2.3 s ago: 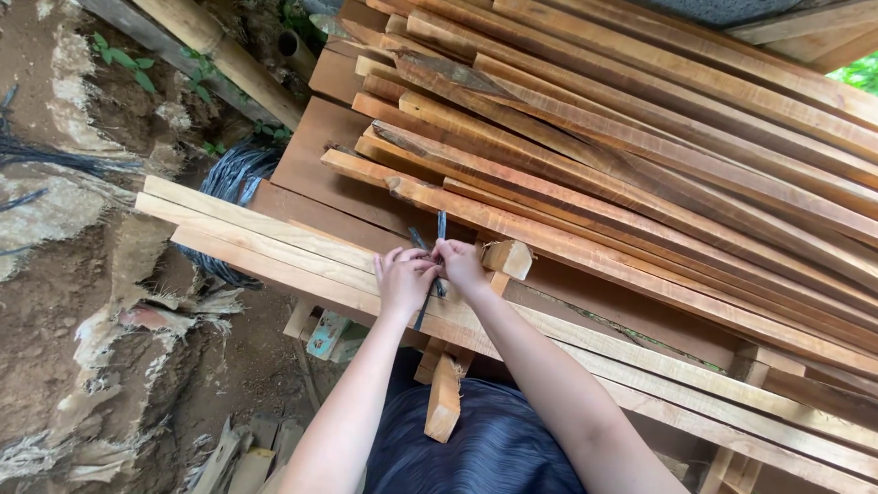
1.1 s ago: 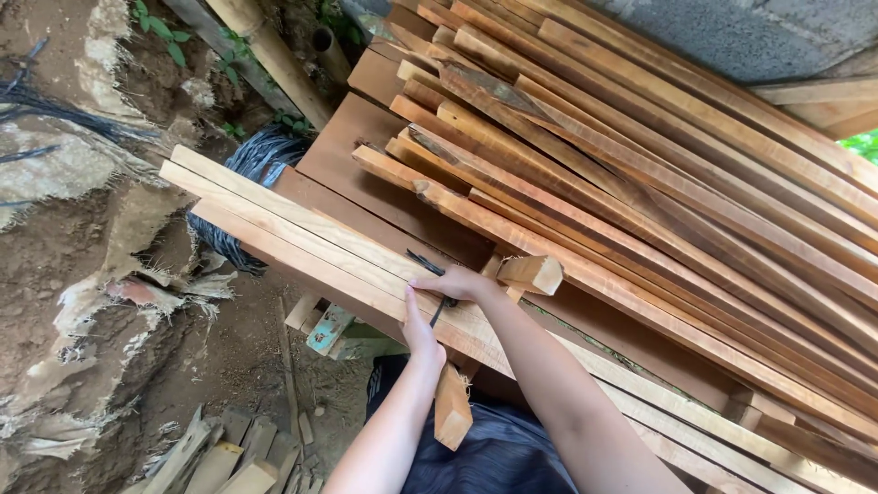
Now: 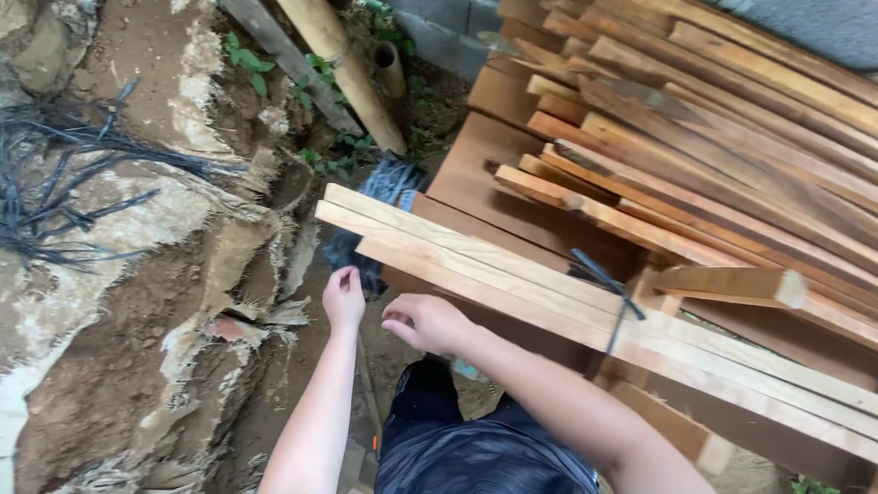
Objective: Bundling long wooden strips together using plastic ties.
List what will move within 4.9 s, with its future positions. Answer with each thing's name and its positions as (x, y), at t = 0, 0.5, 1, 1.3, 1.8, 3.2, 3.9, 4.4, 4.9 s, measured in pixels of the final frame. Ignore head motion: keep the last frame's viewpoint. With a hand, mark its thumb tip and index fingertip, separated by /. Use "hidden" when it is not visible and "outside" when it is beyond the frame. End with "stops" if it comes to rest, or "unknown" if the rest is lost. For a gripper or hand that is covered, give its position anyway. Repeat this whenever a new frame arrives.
bundle of pale wooden strips: (617, 327) (617, 327) (617, 327) (617, 327) (617, 327) (617, 327) (609, 362) (608, 374) (620, 393)
black plastic tie: hidden hidden hidden (358, 286) (404, 290) outside outside outside outside
left hand: (359, 272)/(355, 270) (350, 262)/(347, 256) (353, 283)/(357, 276) (351, 269)/(355, 268) (425, 324)/(429, 321) (805, 456)/(789, 421) (851, 467)/(801, 438) (857, 485)/(798, 450) outside/(821, 461)
right hand: (388, 324)/(387, 316) (358, 292)/(362, 285) (345, 247)/(353, 270) (355, 298)/(355, 291) (408, 316)/(416, 298) outside outside/(826, 485) outside/(807, 490) outside

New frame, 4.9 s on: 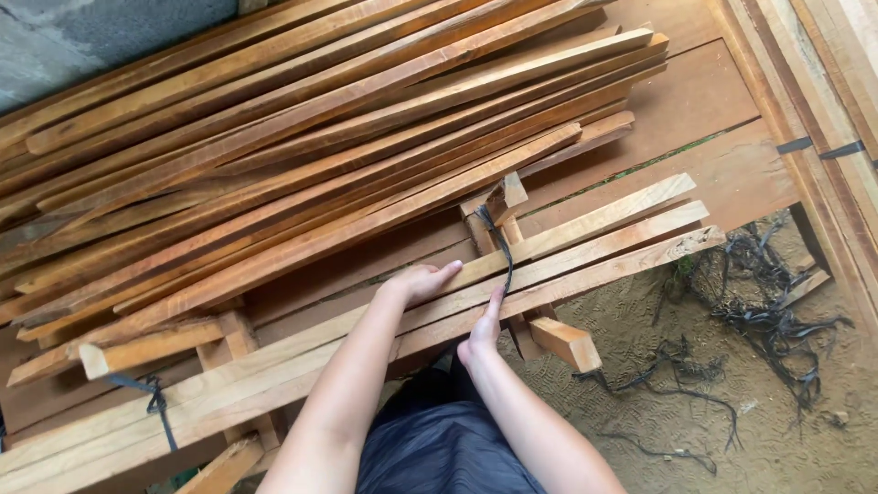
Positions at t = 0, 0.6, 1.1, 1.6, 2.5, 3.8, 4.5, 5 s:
bundle of pale wooden strips: (384, 333) (409, 327) (386, 334) (380, 343) (368, 338) (394, 325) stops
black plastic tie: (506, 274) (511, 265) (509, 273) (508, 277) (483, 368) hidden hidden hidden
left hand: (459, 264)/(445, 283) (463, 266)/(446, 285) (453, 333)/(443, 267) (438, 345)/(435, 274) (444, 337)/(437, 272) (455, 260)/(440, 277) (443, 255)/(451, 273) (456, 251)/(455, 281)
right hand: (505, 277)/(490, 294) (508, 265)/(491, 290) (506, 275)/(489, 290) (505, 276)/(492, 287) (507, 388)/(503, 393) (474, 326)/(457, 307) (508, 333)/(496, 319) (488, 352)/(481, 346)

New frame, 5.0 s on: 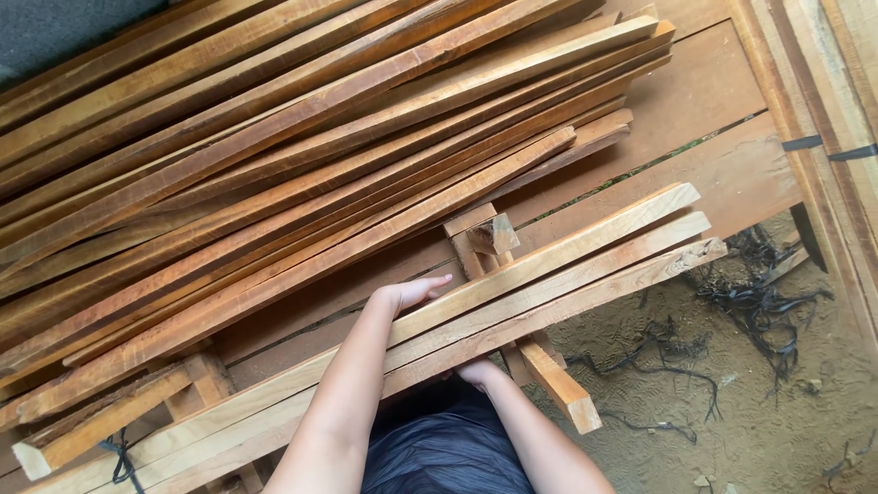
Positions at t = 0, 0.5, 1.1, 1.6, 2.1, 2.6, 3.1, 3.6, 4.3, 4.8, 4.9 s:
black plastic tie: hidden (433, 292) (426, 293) (454, 313) (432, 290) (417, 291) (425, 295) (421, 285) (439, 298) (430, 298) (432, 295)
left hand: (442, 273)/(441, 301) (447, 278)/(446, 269) (421, 275)/(426, 266) (406, 265)/(427, 277) (427, 278)/(437, 293) (410, 275)/(424, 295) (407, 275)/(431, 278) (432, 287)/(437, 308) (416, 285)/(422, 288) (444, 302)/(418, 268) (413, 283)/(393, 269)
right hand: (478, 387)/(470, 378) (456, 370)/(455, 371) (467, 394)/(468, 405) (463, 280)/(437, 295) (425, 280)/(413, 276) (428, 303)/(428, 299) (434, 292)/(421, 292) (421, 269)/(416, 266) (445, 311)/(437, 304) (438, 305)/(436, 317) (435, 303)/(432, 320)

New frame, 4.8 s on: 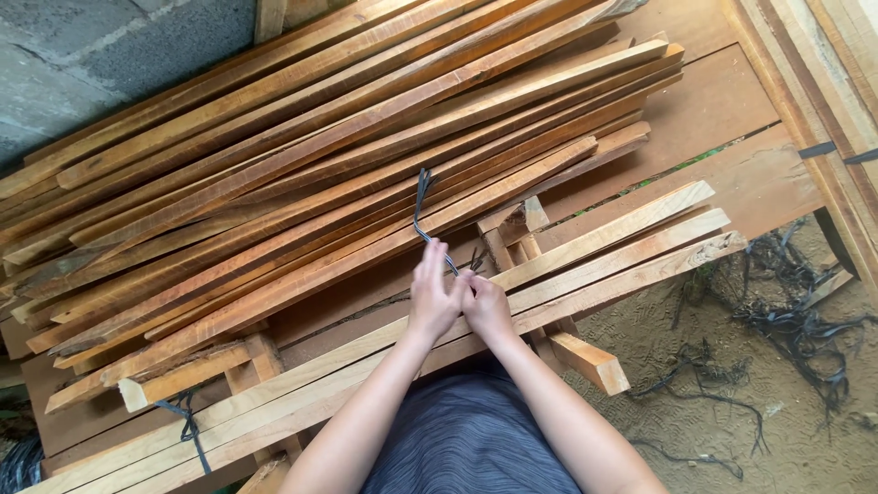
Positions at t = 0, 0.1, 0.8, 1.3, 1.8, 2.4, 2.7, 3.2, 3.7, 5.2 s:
black plastic tie: (457, 273) (458, 273) (459, 279) (452, 279) (456, 281) (450, 291) stops
left hand: (470, 271)/(446, 246) (442, 258)/(423, 252) (461, 276)/(465, 283) (454, 281)/(455, 279) (455, 281)/(459, 288) (454, 275)/(457, 284) (453, 271)/(457, 283) (435, 253)/(443, 271) (439, 255)/(443, 276) (449, 270)/(456, 297)
right hand: (464, 281)/(462, 294) (461, 279)/(458, 297) (472, 271)/(462, 277) (460, 293)/(457, 285) (467, 293)/(473, 294) (457, 304)/(449, 298) (454, 294)/(446, 290) (451, 301)/(458, 309) (449, 308)/(454, 311) (445, 309)/(454, 316)

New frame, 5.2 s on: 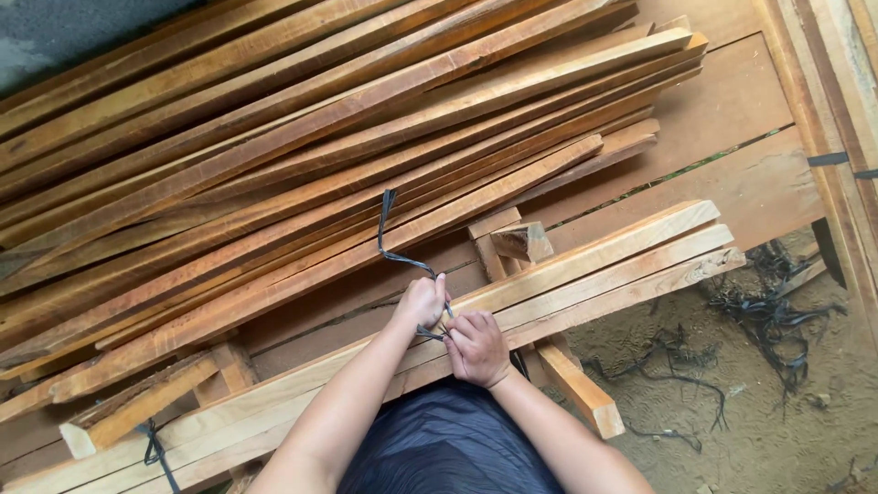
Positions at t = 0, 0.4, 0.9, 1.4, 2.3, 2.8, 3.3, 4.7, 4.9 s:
left hand: (442, 280)/(448, 307) (453, 293)/(455, 307) (442, 283)/(451, 297) (443, 272)/(449, 289) (457, 292)/(458, 304) (446, 277)/(452, 290) (448, 275)/(456, 290) (443, 285)/(440, 306) (439, 282)/(438, 304)
right hand: (440, 336)/(449, 339) (440, 337)/(450, 340) (442, 335)/(449, 335) (443, 341)/(451, 344) (447, 343)/(455, 342) (446, 340)/(453, 344) (458, 327)/(457, 315) (447, 334)/(456, 350) (442, 341)/(453, 350)

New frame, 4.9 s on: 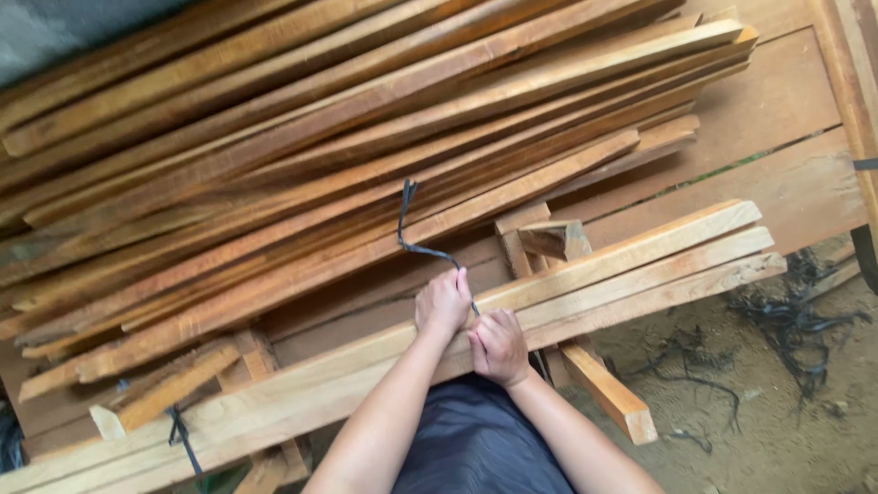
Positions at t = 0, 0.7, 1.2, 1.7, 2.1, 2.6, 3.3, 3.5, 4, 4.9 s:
black plastic tie: (472, 303) (474, 300) (473, 298) (456, 283) (472, 294) (479, 302) (480, 299) (480, 300) (480, 302) (478, 309)
left hand: (461, 272)/(459, 294) (472, 265)/(480, 278) (470, 264)/(480, 277) (456, 287)/(466, 302) (459, 298)/(465, 302) (453, 306)/(457, 304) (472, 300)/(473, 296) stops
right hand: (465, 332)/(475, 342) (486, 317)/(477, 340) (477, 320)/(475, 340) (466, 310)/(459, 299) (471, 297)/(465, 305) (465, 301)/(466, 318) (474, 314)/(469, 308) (480, 308)/(471, 301) (484, 308)/(478, 306) (479, 315)/(480, 327)

